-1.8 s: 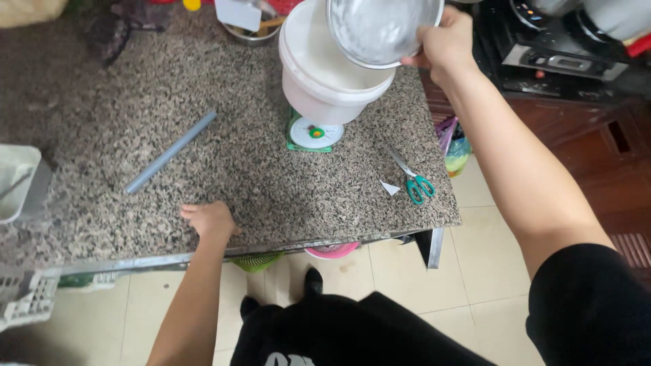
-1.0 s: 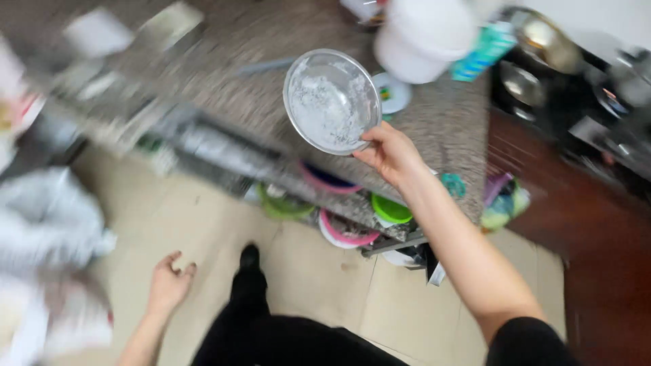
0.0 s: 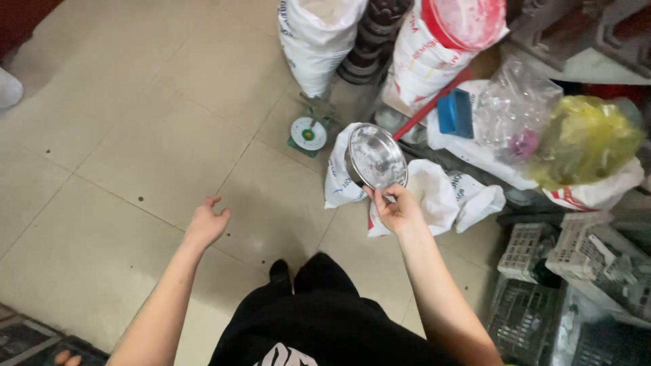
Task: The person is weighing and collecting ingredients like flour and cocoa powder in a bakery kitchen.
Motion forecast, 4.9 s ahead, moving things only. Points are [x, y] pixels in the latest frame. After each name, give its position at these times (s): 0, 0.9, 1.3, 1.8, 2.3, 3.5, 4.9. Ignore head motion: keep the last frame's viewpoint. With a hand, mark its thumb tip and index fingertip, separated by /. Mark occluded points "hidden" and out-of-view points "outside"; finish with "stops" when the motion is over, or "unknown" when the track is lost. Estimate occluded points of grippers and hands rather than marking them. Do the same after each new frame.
small steel bowl: [376, 159] [316, 12] outside [323, 42] hidden [323, 20] [343, 3]
left hand: [227, 213]/[217, 201] outside outside outside outside outside outside
right hand: [386, 191]/[378, 186] [320, 21]/[315, 27] [326, 2]/[328, 11] [327, 46]/[344, 44] [304, 55]/[318, 56] [322, 25]/[330, 32] outside/[325, 16]

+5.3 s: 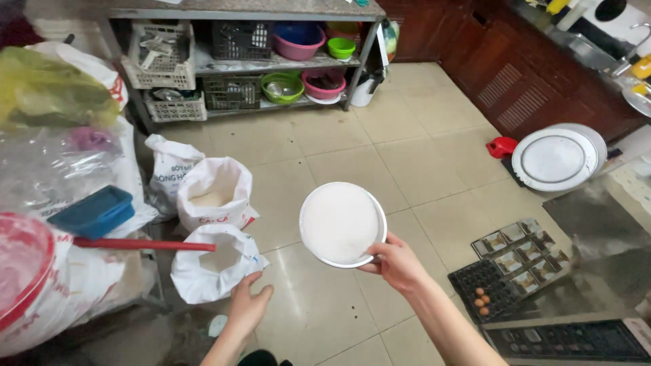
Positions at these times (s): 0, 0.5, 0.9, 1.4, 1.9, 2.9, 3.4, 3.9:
small steel bowl: [343, 225] [390, 121] [392, 49] outside outside outside outside outside
left hand: [269, 289]/[257, 275] [312, 159]/[305, 156] [328, 72]/[322, 70] [318, 24]/[310, 27] [293, 4]/[284, 8] [291, 17]/[267, 9] stops
right hand: [372, 250]/[365, 234] [407, 135]/[404, 130] [406, 60]/[403, 59] outside outside outside stops

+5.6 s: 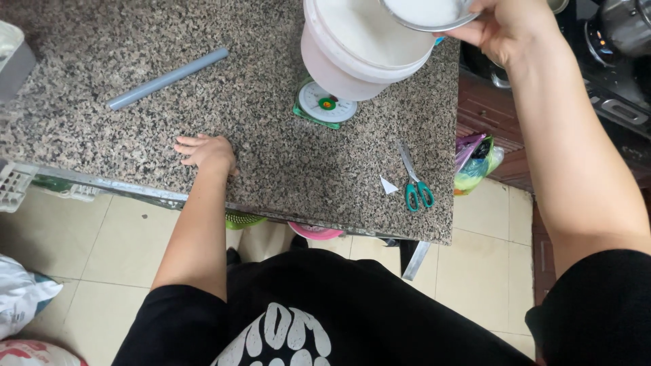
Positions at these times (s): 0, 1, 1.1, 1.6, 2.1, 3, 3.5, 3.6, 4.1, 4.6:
small steel bowl: hidden [362, 179] [322, 197] [162, 361] outside outside outside outside outside hidden
left hand: [238, 172]/[196, 133] [151, 271]/[130, 260] [123, 319]/[103, 313] outside outside outside unknown

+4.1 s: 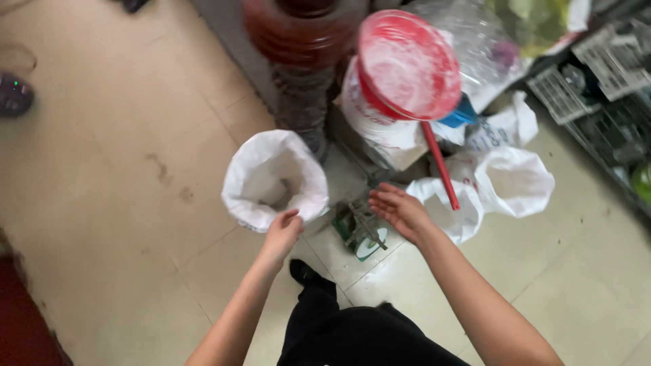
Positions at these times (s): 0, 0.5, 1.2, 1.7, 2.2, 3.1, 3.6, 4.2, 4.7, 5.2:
left hand: [299, 219]/[297, 213] [481, 265]/[475, 258] outside outside outside outside outside outside outside outside
right hand: [381, 196]/[378, 187] [598, 302]/[586, 282] outside outside outside outside outside outside outside outside

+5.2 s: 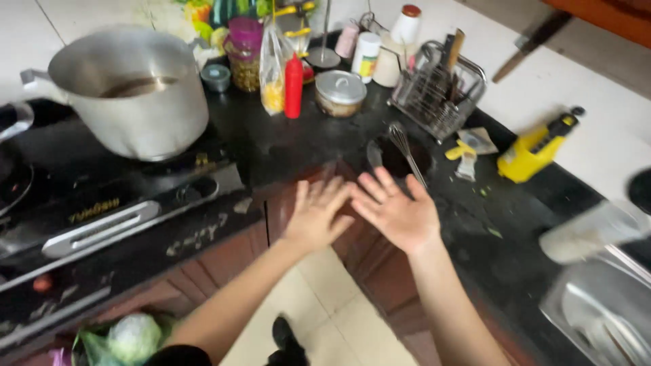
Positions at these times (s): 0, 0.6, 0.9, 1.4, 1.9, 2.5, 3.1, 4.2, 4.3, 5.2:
left hand: [347, 221]/[349, 189] outside outside outside [253, 106]/[232, 77] outside outside outside outside outside
right hand: [409, 177]/[380, 174] [384, 46]/[381, 49] outside outside outside outside outside outside outside outside

